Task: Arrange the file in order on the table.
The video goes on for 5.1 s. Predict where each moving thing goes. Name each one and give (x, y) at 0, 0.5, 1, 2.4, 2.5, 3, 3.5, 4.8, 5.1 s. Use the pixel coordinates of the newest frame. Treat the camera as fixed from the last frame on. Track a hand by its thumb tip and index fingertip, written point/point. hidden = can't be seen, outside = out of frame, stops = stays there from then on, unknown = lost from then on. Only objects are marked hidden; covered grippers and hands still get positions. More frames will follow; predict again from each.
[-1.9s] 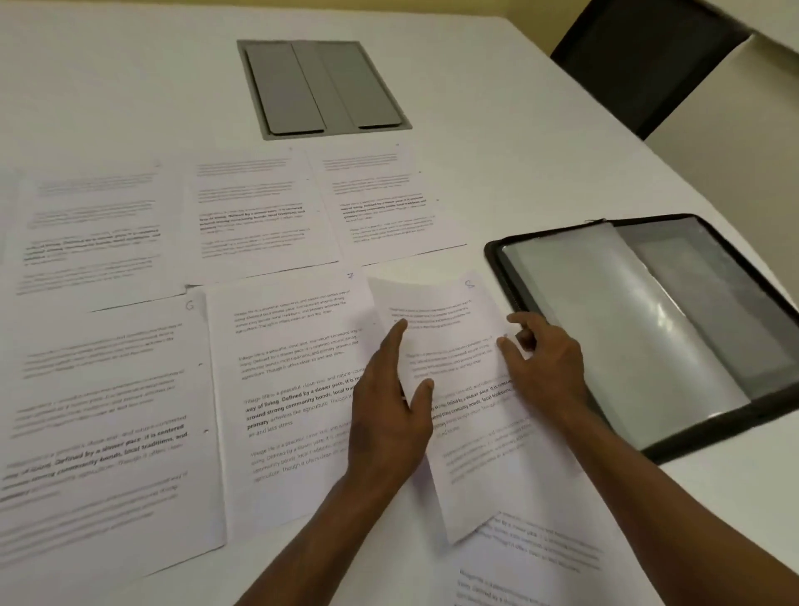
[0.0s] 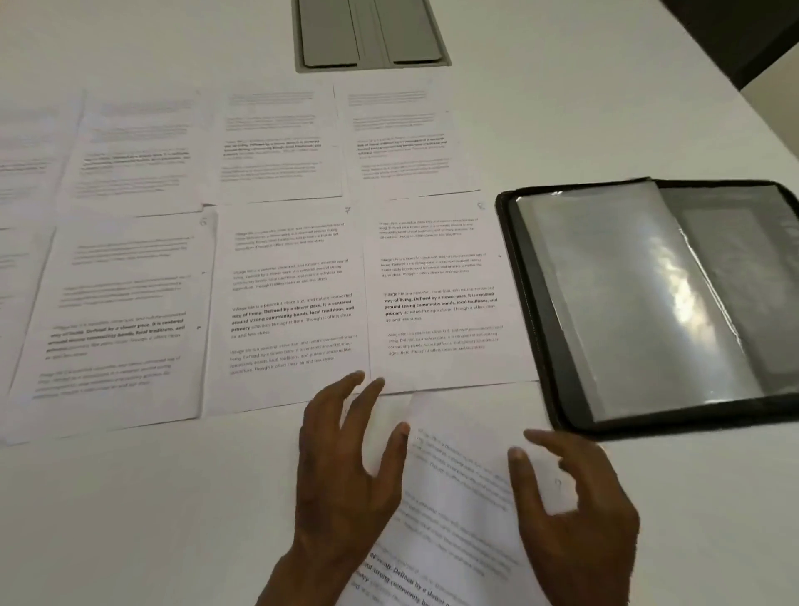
printed paper sheet: (452, 519) (462, 540) (351, 562) (222, 564) (224, 560) (232, 552) stops
left hand: (404, 436)/(376, 389) (422, 591)/(378, 502) (256, 553)/(259, 516) outside outside outside outside outside outside

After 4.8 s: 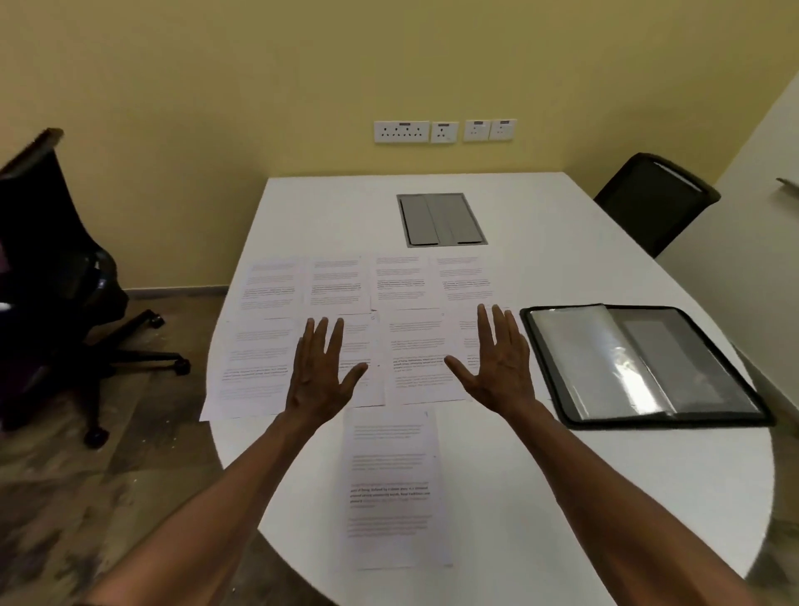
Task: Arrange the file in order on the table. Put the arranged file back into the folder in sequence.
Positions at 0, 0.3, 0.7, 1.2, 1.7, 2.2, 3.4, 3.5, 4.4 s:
printed paper sheet: (271, 287) (271, 287) (271, 287) (271, 287) (265, 287) (252, 261) (469, 386) (504, 401) (672, 400)
black zip folder with clear sleeves: (639, 362) (639, 362) (639, 362) (639, 362) (639, 362) (639, 362) (639, 362) (639, 362) (633, 328)
left hand: (362, 361)/(335, 319) (327, 339)/(297, 303) (277, 306)/(257, 284) (254, 291)/(236, 289) (247, 302)/(231, 302) (222, 269)/(219, 264) (439, 411)/(431, 390) (466, 425)/(458, 402) (591, 394)/(584, 395)
right hand: (448, 356)/(484, 306) (396, 333)/(426, 282) (305, 312)/(329, 279) (262, 292)/(287, 288) (268, 310)/(283, 299) (270, 283)/(290, 278) (498, 430)/(505, 419) (517, 448)/(532, 433) (694, 441)/(710, 429)

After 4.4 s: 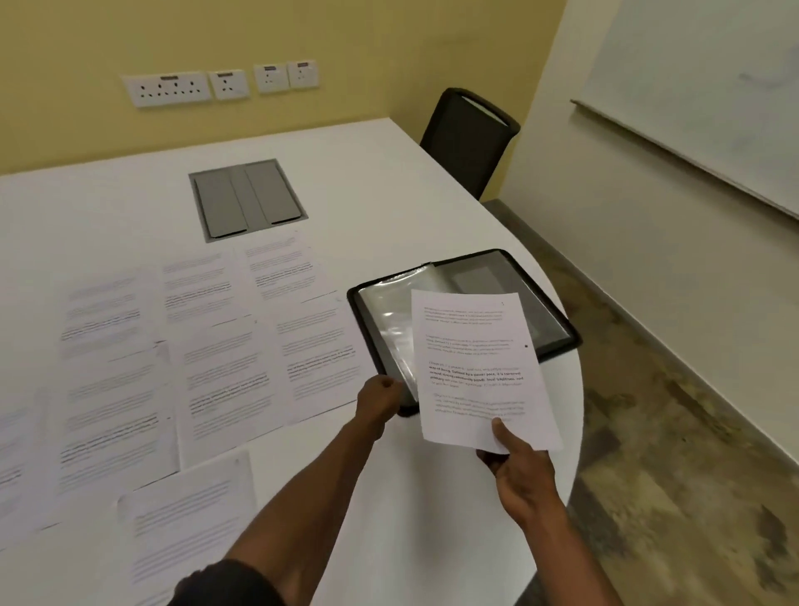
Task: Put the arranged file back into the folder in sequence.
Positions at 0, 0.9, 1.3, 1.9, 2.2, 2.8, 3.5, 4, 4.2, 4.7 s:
printed paper sheet: (478, 371) (541, 324) (577, 306) (617, 314) (619, 326) (591, 380) (573, 394) (597, 420) (597, 432) (620, 520)
black zip folder with clear sleeves: (456, 285) (459, 321) (467, 312) (464, 323) (465, 322) (463, 346) (456, 392) stops
left hand: (406, 385)/(403, 385) (437, 365)/(423, 362) (496, 308)/(482, 295) (516, 378)/(499, 341) (470, 388)/(480, 360) (461, 420)/(458, 423) (454, 486)/(450, 485) (488, 470)/(483, 469) (517, 447)/(504, 442) (504, 438)/(498, 447)
right hand: (491, 422)/(508, 399) (559, 359)/(570, 344) (595, 345)/(605, 331) (633, 353)/(648, 340) (633, 364)/(645, 354) (607, 420)/(617, 407) (590, 436)/(599, 423) (612, 469)/(624, 453) (624, 472)/(629, 465) (658, 575)/(672, 561)

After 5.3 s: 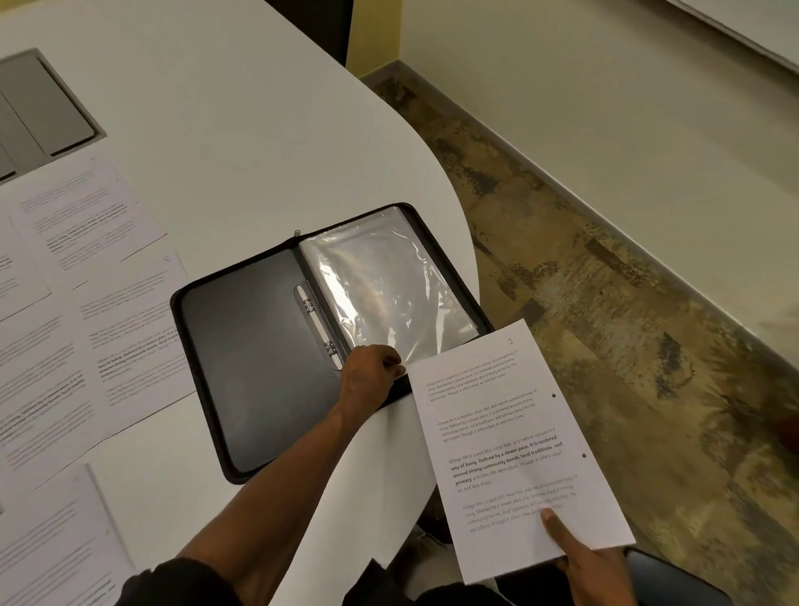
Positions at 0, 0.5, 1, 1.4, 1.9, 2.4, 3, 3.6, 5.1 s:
printed paper sheet: (514, 447) (493, 437) (460, 445) (463, 436) (443, 389) (402, 313) (384, 287) (377, 285) (292, 306)
black zip folder with clear sleeves: (327, 331) (325, 331) (325, 330) (322, 332) (322, 334) (329, 339) (337, 339) (344, 336) (385, 306)
left hand: (398, 365)/(397, 362) (394, 365)/(400, 361) (400, 367)/(402, 363) (413, 362)/(413, 352) (419, 362)/(417, 358) (408, 368)/(411, 361) (404, 361)/(409, 358) (389, 371)/(391, 358) (204, 411)/(172, 409)
right hand: (533, 510)/(560, 482) (511, 493)/(540, 468) (483, 498)/(499, 473) (491, 480)/(503, 454) (468, 418)/(477, 406) (426, 358)/(435, 346) (428, 318)/(414, 319) (422, 313)/(429, 300) (252, 417)/(263, 384)

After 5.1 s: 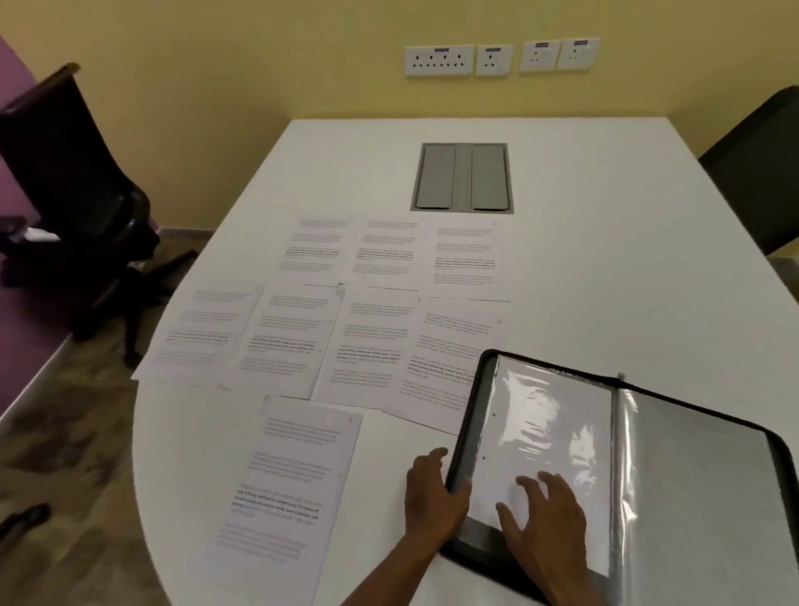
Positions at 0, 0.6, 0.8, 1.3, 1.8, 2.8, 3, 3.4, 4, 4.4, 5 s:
printed paper sheet: (315, 250) (315, 250) (315, 250) (315, 250) (310, 244) (440, 410) (491, 463) (553, 567) (702, 595) outside outside
black zip folder with clear sleeves: (622, 494) (617, 498) (617, 498) (617, 498) (617, 498) (617, 498) (617, 498) (617, 498) (617, 498) (603, 495) (603, 496)
left hand: (466, 467)/(442, 439) (307, 322)/(293, 293) (285, 300)/(273, 275) (283, 263)/(268, 254) (286, 242)/(282, 239) (380, 362)/(393, 354) (451, 407)/(456, 380) (528, 539)/(531, 505) (627, 563)/(630, 573) outside outside
right hand: (488, 505)/(509, 483) (345, 322)/(369, 280) (324, 302)/(345, 268) (302, 284)/(321, 269) (301, 271)/(319, 259) (469, 424)/(486, 400) (550, 524)/(562, 491) outside outside outside outside

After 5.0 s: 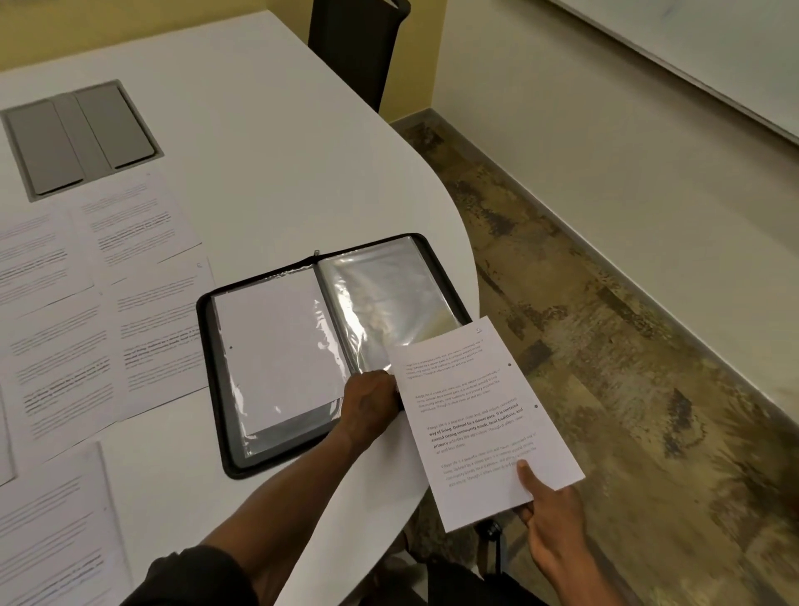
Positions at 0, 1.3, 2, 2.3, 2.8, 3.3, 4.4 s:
printed paper sheet: (478, 421) (482, 449) (456, 464) (465, 463) (451, 486) (467, 478) (494, 447)
left hand: (398, 399)/(383, 404) (394, 373)/(395, 377) (396, 380)/(394, 385) (417, 371)/(415, 365) (441, 355)/(438, 356) (431, 351)/(435, 356) (445, 361)/(442, 358)
right hand: (520, 466)/(531, 452) (517, 498)/(535, 486) (488, 506)/(505, 492) (498, 498)/(515, 475) (506, 515)/(516, 493) (530, 487)/(530, 475) (548, 457)/(543, 443)

